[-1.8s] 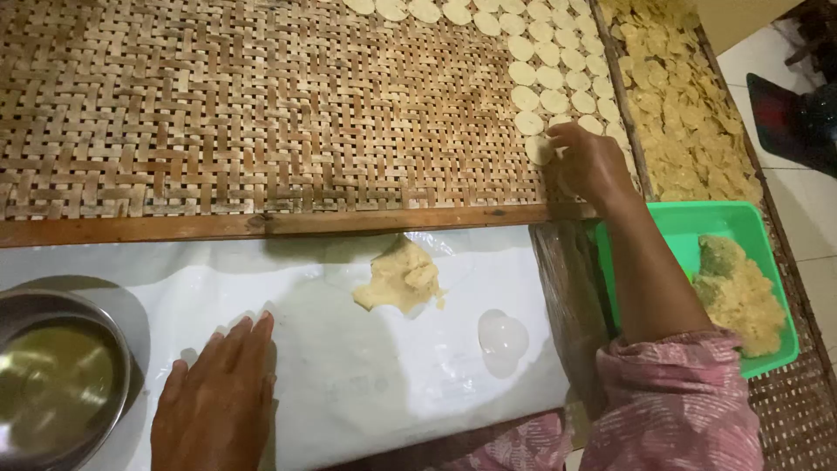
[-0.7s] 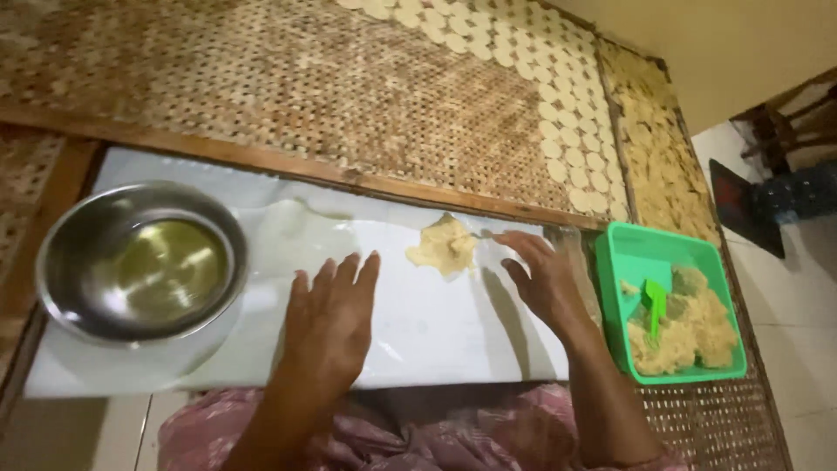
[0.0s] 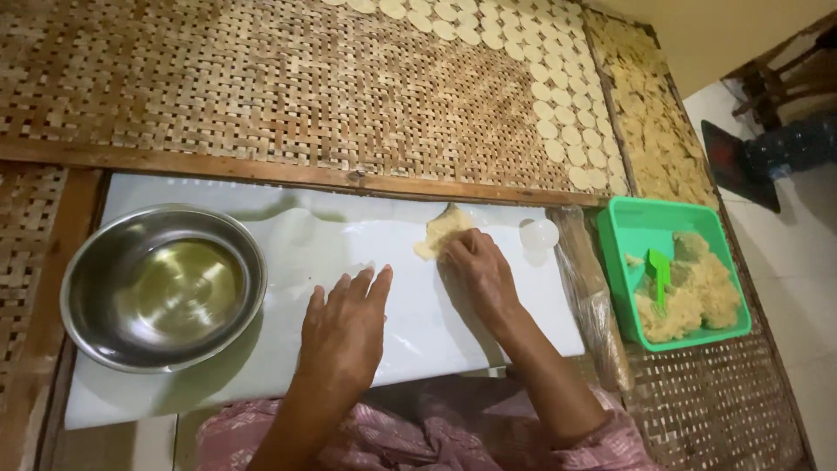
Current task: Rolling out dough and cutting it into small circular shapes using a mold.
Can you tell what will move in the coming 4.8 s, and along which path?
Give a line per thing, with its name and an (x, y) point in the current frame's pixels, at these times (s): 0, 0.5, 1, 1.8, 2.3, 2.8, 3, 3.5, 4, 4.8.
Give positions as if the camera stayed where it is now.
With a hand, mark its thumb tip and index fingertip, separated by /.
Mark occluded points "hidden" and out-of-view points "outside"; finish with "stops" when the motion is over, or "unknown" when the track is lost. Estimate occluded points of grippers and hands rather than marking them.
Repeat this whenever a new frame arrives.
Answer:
yellow dough lump: (442, 233) (448, 237) (467, 264) (442, 278) (438, 287) (457, 297) stops
plastic-wrapped rolling pin: (591, 298) (591, 298) (591, 298) (591, 298) (591, 298) (594, 290) (603, 291) (472, 318) (443, 285) (453, 336)
left hand: (375, 315)/(386, 267) (372, 310)/(384, 268) (377, 314)/(381, 267) (375, 316)/(382, 266) (372, 317)/(377, 269) (369, 305)/(372, 263) (369, 305)/(374, 261) (447, 258)/(454, 208) (409, 240)/(406, 186) (413, 324)/(400, 279)
right hand: (450, 260)/(445, 250) (465, 238)/(472, 218) (478, 267)/(472, 240) (481, 292)/(473, 253) (464, 289)/(454, 267) (576, 322)/(612, 278) (591, 326)/(631, 285) (472, 331)/(467, 273) (454, 253)/(456, 208) (464, 316)/(474, 271)

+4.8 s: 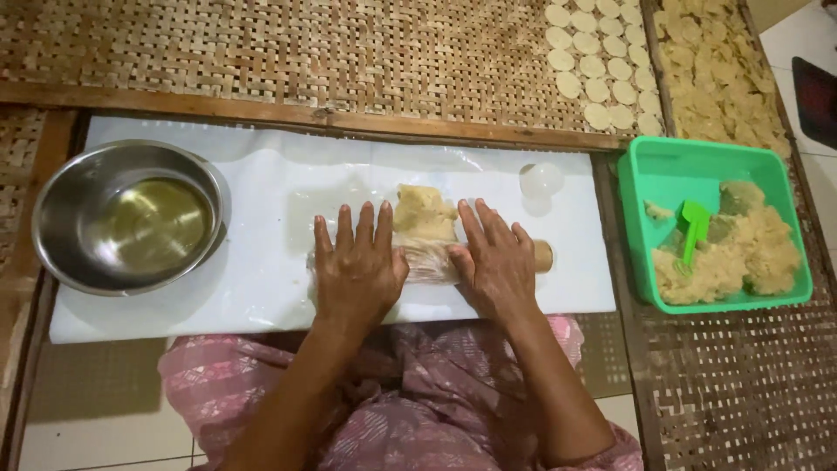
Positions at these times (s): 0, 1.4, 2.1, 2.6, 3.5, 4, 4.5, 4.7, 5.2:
plastic-wrapped rolling pin: (430, 260) (425, 216) (418, 201) (416, 209) (425, 247) (434, 287) (408, 233) (405, 218) (420, 215)
left hand: (397, 251)/(383, 204) (400, 183)/(413, 130) (399, 155)/(405, 99) (385, 183)/(393, 120) (393, 239)/(371, 197) (409, 309)/(387, 250) (369, 272)/(362, 214) (377, 264)/(360, 192) (405, 266)/(381, 208)
right hand: (452, 248)/(464, 203) (448, 246)/(444, 190) (450, 185)/(449, 142) (454, 187)/(445, 150) (469, 229)/(465, 197) (481, 286)/(485, 237) (445, 163)/(439, 154) (451, 148)/(438, 143) (457, 160)/(444, 128)

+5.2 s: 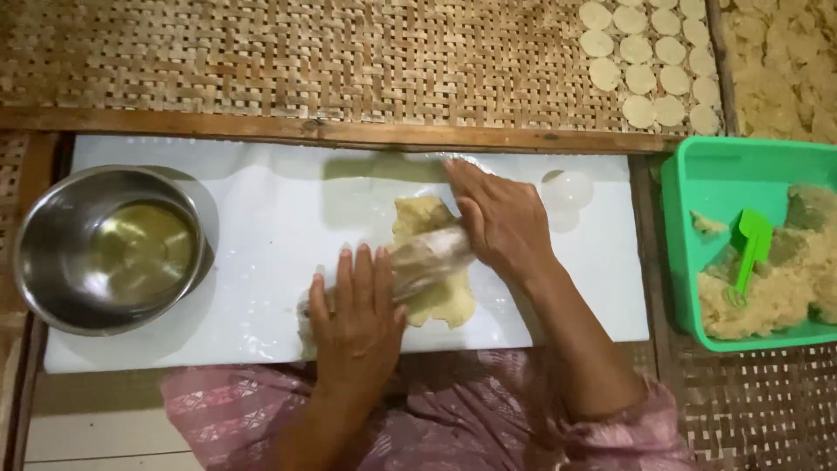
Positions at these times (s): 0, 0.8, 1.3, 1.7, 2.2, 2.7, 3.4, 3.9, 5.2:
plastic-wrapped rolling pin: (418, 264) (423, 261) (429, 280) (433, 292) (440, 309) (445, 333) (413, 256) (413, 264) (404, 283)
left hand: (406, 310)/(378, 252) (399, 255)/(369, 214) (415, 287)/(386, 237) (421, 304)/(394, 254) (431, 340)/(412, 281) (417, 354)/(425, 290) (372, 230)/(358, 225) (379, 175)/(403, 132) (369, 251)/(353, 202)
right hand: (463, 199)/(450, 162) (448, 199)/(441, 164) (474, 226)/(458, 187) (491, 249)/(479, 207) (507, 287)/(508, 245) (498, 361)/(494, 300) (456, 295)/(455, 240) (466, 231)/(466, 183) (465, 254)/(457, 212)

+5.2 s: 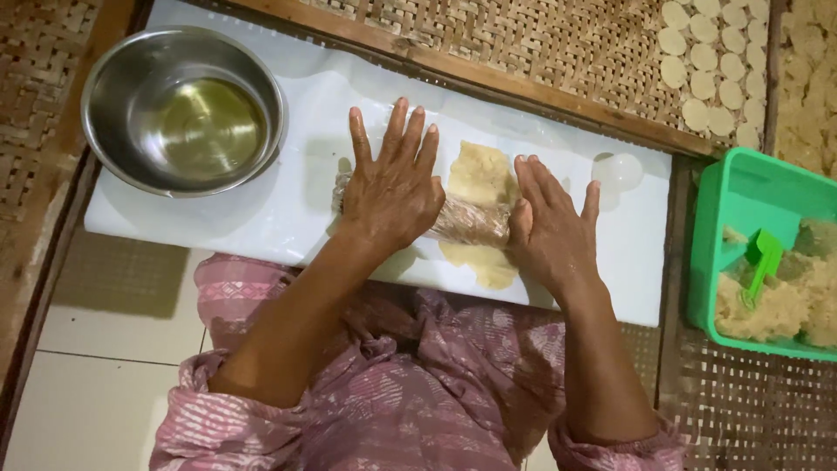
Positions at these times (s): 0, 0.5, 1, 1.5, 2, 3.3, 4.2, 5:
plastic-wrapped rolling pin: (458, 220) (458, 234) (460, 268) (473, 270) (485, 267) (479, 248) (462, 210) (478, 202)
left hand: (432, 180)/(427, 127) (430, 211)/(415, 167) (430, 266)/(415, 210) (435, 279)/(456, 214) (475, 285)/(467, 209) (447, 230)/(439, 182) (425, 248)/(416, 196) (455, 253)/(443, 182)
right hand: (526, 203)/(523, 163) (523, 226)/(524, 184) (518, 277)/(530, 230) (536, 321)/(544, 264) (531, 287)/(547, 233) (529, 241)/(541, 199) (518, 234)/(527, 170) (547, 173)/(541, 138)

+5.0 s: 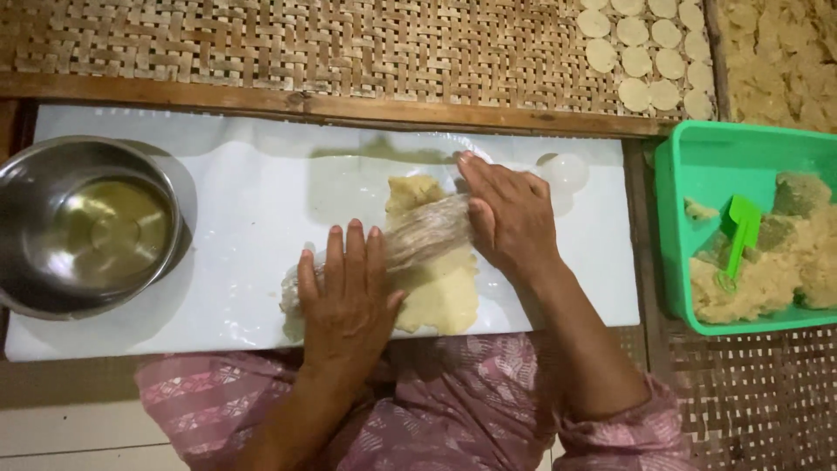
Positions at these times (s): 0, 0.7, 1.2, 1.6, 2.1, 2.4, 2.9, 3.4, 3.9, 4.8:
plastic-wrapped rolling pin: (412, 241) (419, 227) (419, 246) (422, 265) (430, 287) (432, 300) (435, 318) (433, 206) (420, 210) (419, 213)
left hand: (405, 295)/(369, 230) (401, 221)/(367, 164) (404, 256)/(370, 202) (408, 278)/(375, 223) (417, 313)/(388, 253) (420, 335)/(396, 273) (376, 357)/(391, 291) (384, 199)/(388, 142) (373, 208)/(368, 154) (406, 173)/(404, 115)
right hand: (473, 198)/(461, 161) (467, 169)/(452, 139) (484, 202)/(463, 164) (494, 226)/(475, 186) (505, 262)/(498, 218) (510, 284)/(511, 240) (491, 338)/(505, 281) (493, 251)/(497, 194) (473, 253)/(474, 196) (472, 258)/(470, 199)

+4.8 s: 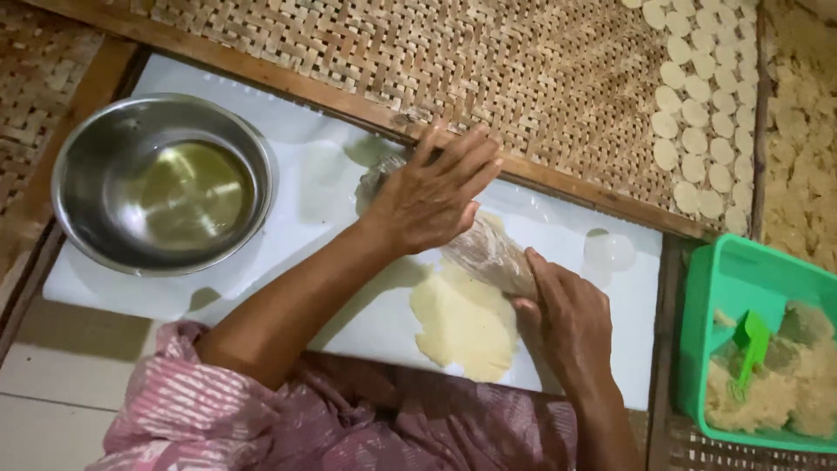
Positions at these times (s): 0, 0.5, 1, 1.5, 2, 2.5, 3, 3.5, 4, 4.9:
plastic-wrapped rolling pin: (479, 246) (466, 249) (463, 247) (456, 264) (451, 287) (442, 334) (460, 333) (473, 324) (486, 260) (479, 237)
left hand: (476, 206)/(494, 156) (493, 197)/(533, 142) (462, 204)/(489, 148) (450, 231)/(456, 175) (435, 280)/(424, 227) (409, 363)/(416, 306) (404, 329)/(451, 289) (459, 341)/(459, 263) (472, 209)/(479, 150) (452, 270)/(459, 201)
right hand: (514, 301)/(530, 246) (516, 277)/(533, 230) (536, 253)/(538, 215) (531, 268)/(531, 231) (524, 306)/(526, 261) (505, 373)/(513, 328) (528, 382)/(531, 334) (530, 336)/(537, 289) (548, 219)/(542, 196) (556, 211)/(537, 198)

